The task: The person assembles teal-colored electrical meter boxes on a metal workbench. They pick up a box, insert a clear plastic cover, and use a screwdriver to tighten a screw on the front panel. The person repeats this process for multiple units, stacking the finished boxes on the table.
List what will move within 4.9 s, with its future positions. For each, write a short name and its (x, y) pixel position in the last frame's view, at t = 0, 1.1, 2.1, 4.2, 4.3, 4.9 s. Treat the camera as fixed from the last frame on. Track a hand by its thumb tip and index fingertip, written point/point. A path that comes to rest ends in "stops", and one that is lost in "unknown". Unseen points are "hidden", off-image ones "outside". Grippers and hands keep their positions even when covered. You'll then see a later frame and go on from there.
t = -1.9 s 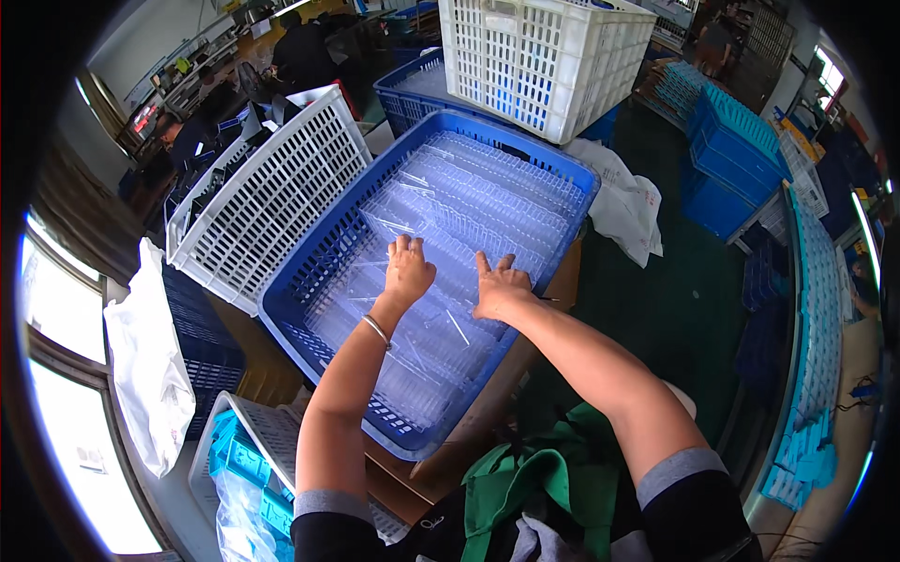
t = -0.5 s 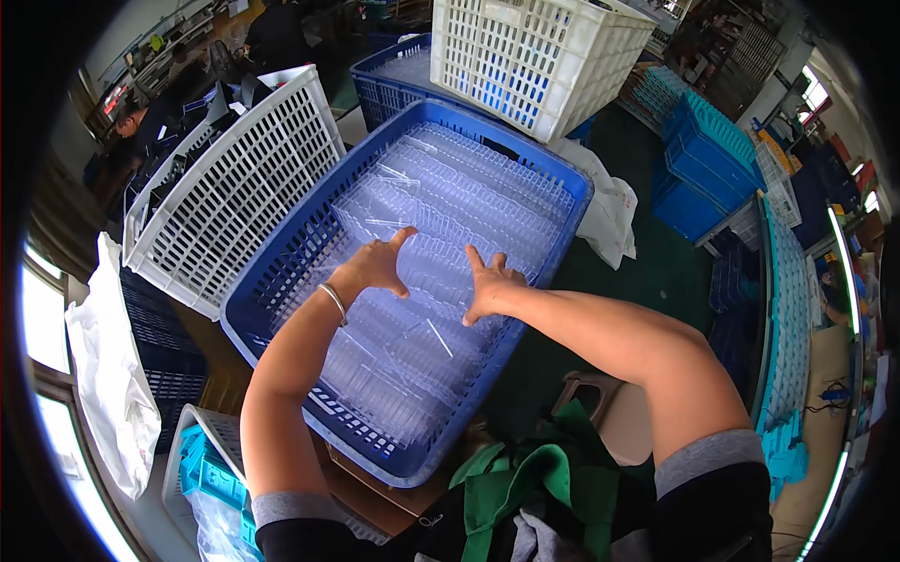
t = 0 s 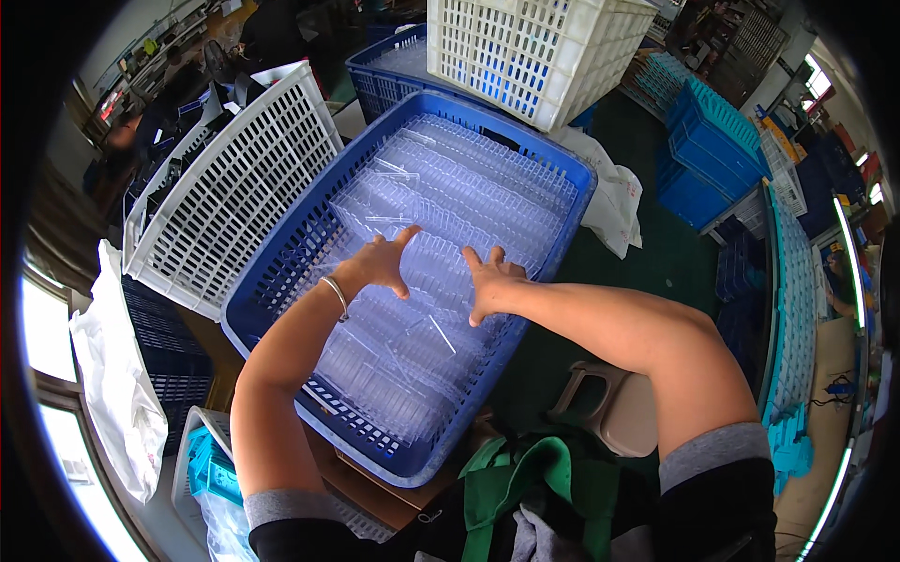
stack of clear plastic covers: (436, 270) (393, 252) (833, 424) outside stops
left hand: (399, 297)/(415, 228) (366, 306)/(331, 247) (809, 414)/(825, 372) outside outside (710, 476)/(715, 467)
right hand: (479, 321)/(475, 254) (464, 269)/(410, 222) (831, 452)/(843, 405) outside outside (724, 486)/(727, 474)

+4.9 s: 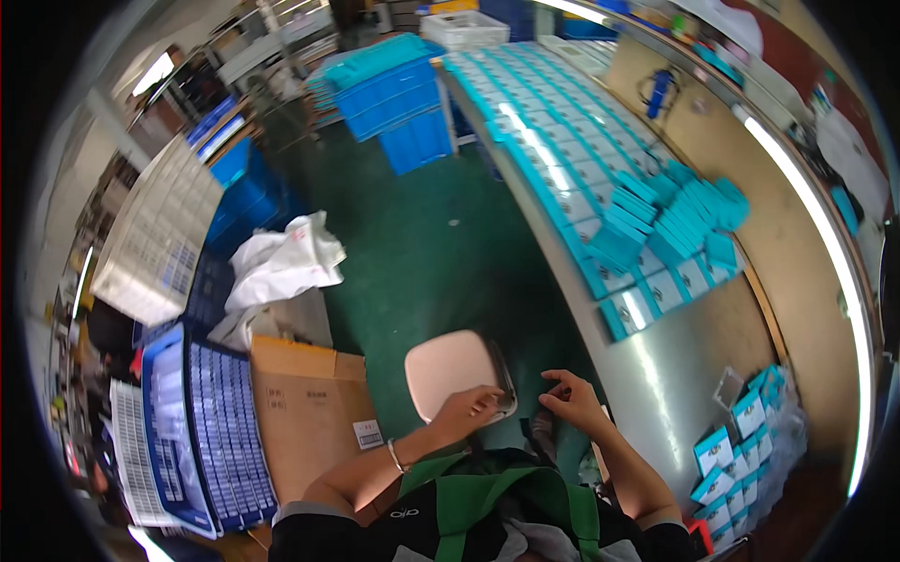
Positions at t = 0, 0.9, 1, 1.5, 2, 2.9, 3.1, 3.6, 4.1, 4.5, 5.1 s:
small stack of clear plastic covers: hidden hidden hidden (198, 430) (194, 435) (159, 427) (134, 401) (330, 341) (589, 412) (716, 411) hidden
red-handled screwdriver: hidden hidden hidden (213, 424) (225, 440) (194, 456) (177, 441) (447, 524) (715, 463) (641, 502) hidden
left hand: (491, 412)/(497, 394) (189, 483)/(177, 476) (196, 462)/(181, 457) (211, 427)/(192, 411) (185, 433)/(165, 424) (160, 437)/(138, 428) (134, 416)/(109, 403) (291, 335)/(291, 291) (576, 423)/(582, 396) (714, 411)/(709, 409) (664, 452)/(667, 454)
right hand: (543, 400)/(546, 378) (327, 422)/(321, 412) (266, 431)/(259, 422) (191, 427)/(198, 418) (201, 434)/(205, 410) (168, 438)/(173, 426) (148, 418)/(148, 401) (350, 392)/(362, 364) (745, 454)/(739, 453) (672, 478)/(672, 469) (577, 485)/(586, 482)

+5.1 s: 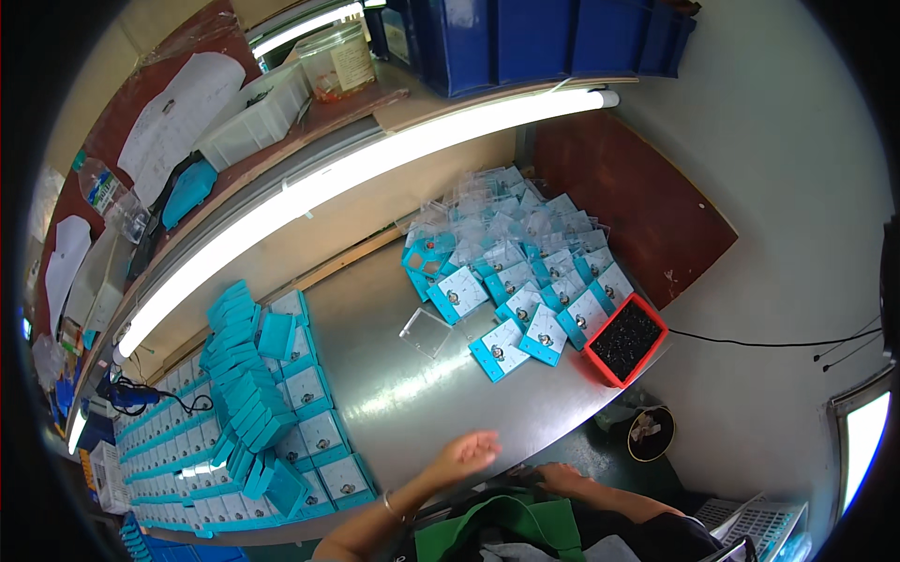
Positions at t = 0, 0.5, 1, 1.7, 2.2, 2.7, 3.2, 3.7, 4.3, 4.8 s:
red-handled screwdriver: hidden hidden hidden hidden hidden hidden hidden (533, 382) (520, 441) (474, 451)
teal voltmeter front panel: (499, 350) (499, 350) (499, 350) (499, 350) (499, 350) (499, 350) (499, 350) (500, 358) (471, 388) (438, 449)
left hand: (491, 452)/(497, 431) (473, 534)/(467, 527) (445, 540)/(448, 538) (446, 548)/(453, 550) outside (468, 553)/(454, 551) (405, 533)/(404, 531) (427, 511)/(432, 495) (464, 400)/(463, 384) (439, 458)/(442, 445)
right hand: (537, 484)/(535, 469) (593, 473)/(588, 472) (566, 467)/(564, 463) (513, 444)/(515, 443) (512, 454)/(514, 449) (559, 485)/(560, 479) (513, 461)/(514, 457) (489, 390)/(483, 371) (509, 442)/(511, 432) (468, 454)/(471, 445)

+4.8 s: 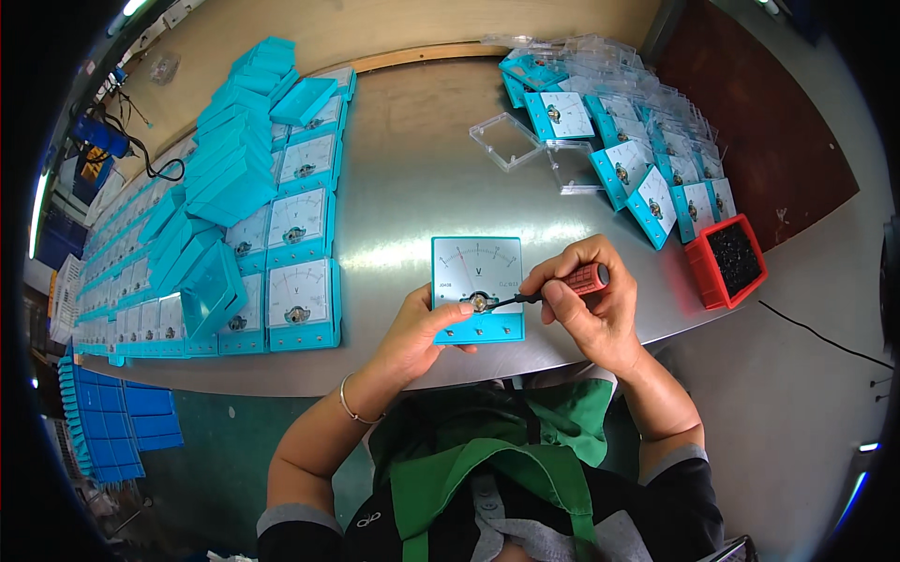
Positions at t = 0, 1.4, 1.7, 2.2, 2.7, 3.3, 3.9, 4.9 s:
red-handled screwdriver: (562, 285) (538, 285) (649, 273) (722, 254) (556, 305) (515, 301) (511, 311) (530, 276)
teal voltmeter front panel: (477, 288) (407, 257) (477, 271) (462, 258) (449, 249) (436, 244) stops
clear plastic cover: (506, 140) (492, 226) (496, 297) (496, 297) (496, 297) (479, 299) (467, 305) (454, 293)
left hand: (471, 305)/(476, 292) (415, 281)/(419, 260) (470, 289)/(466, 260) (462, 275)/(455, 248) (449, 257)/(449, 236) (422, 251)/(443, 237) (428, 255)/(448, 245) (420, 252)/(443, 237)
right hand: (549, 289)/(560, 272) (503, 258)/(502, 267) (628, 269)/(627, 264) (722, 257)/(721, 254) (540, 308)/(540, 305) (504, 312)/(497, 306) (501, 319)/(498, 314) (495, 287)/(498, 259)

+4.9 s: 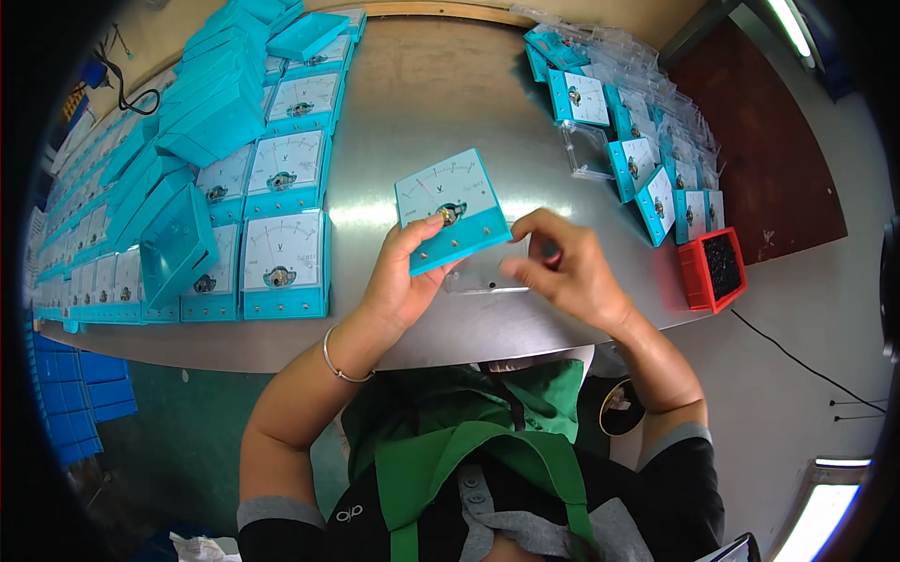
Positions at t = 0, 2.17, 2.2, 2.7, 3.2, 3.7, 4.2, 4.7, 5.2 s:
red-handled screwdriver: (551, 259) (548, 266) (546, 267) (573, 228) (564, 286) (527, 294) (583, 315) (544, 311) hidden
teal voltmeter front panel: (451, 211) (445, 213) (442, 210) (427, 240) (457, 280) (463, 295) (478, 306) (481, 311) (499, 328)
clear plastic cover: (487, 271) (487, 271) (487, 271) (510, 263) (495, 260) (469, 274) (488, 291) (486, 296) (504, 315)
left hand: (431, 218)/(453, 203) (431, 219)/(452, 210) (431, 219)/(450, 209) (427, 265)/(425, 239) (413, 273)/(446, 265) (400, 268)/(456, 273) (474, 333)/(473, 294) (473, 336)/(480, 300) (484, 350)/(493, 320)
right hand: (513, 266)/(518, 236) (529, 259)/(528, 269) (526, 259)/(529, 271) (529, 245)/(517, 220) (528, 315)/(529, 247) (492, 325)/(484, 271) (529, 328)/(540, 275) (508, 323)/(494, 322) (492, 352)/(488, 340)

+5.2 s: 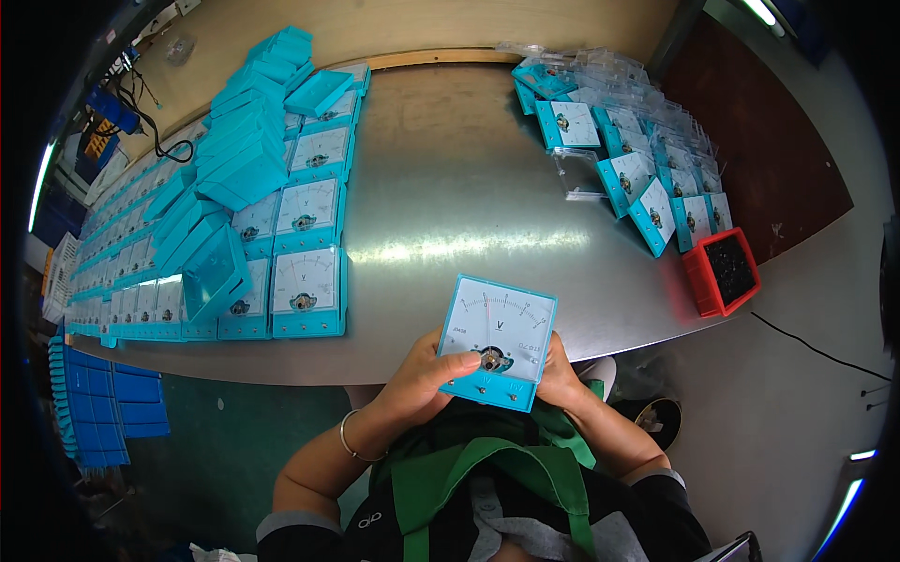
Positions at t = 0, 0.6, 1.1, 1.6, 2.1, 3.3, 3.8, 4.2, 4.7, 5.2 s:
red-handled screwdriver: hidden hidden (578, 335) (581, 282) (542, 324) (557, 237) (536, 347) (521, 359) (508, 329) (503, 336)
teal voltmeter front panel: (496, 341) (499, 345) (485, 344) (497, 350) (461, 282) (422, 327) (435, 309) (420, 315) (453, 313) (449, 284)
clear plastic cover: (499, 329) (503, 333) (502, 338) (501, 339) (441, 282) (394, 315) (412, 297) (394, 304) (438, 308) (437, 298)
teal meter back housing: hidden hidden hidden hidden hidden (498, 252) (485, 286) (474, 292) (474, 303) (460, 273)
left hand: (476, 358)/(490, 334) (482, 359)/(497, 337) (477, 370)/(469, 303) (479, 368)/(462, 287) (491, 336)/(419, 240) (409, 334)/(418, 264) (439, 320)/(424, 244) (423, 325)/(414, 248) (491, 374)/(442, 254) (492, 328)/(428, 259)
right hand: (495, 365)/(489, 354) (502, 363)/(495, 352) (538, 332)/(528, 304) (543, 284)/(537, 285) (483, 339)/(504, 323) (523, 259)/(533, 223) (513, 316)/(486, 260) (499, 329)/(476, 264) (484, 382)/(473, 274) (471, 344)/(497, 282)

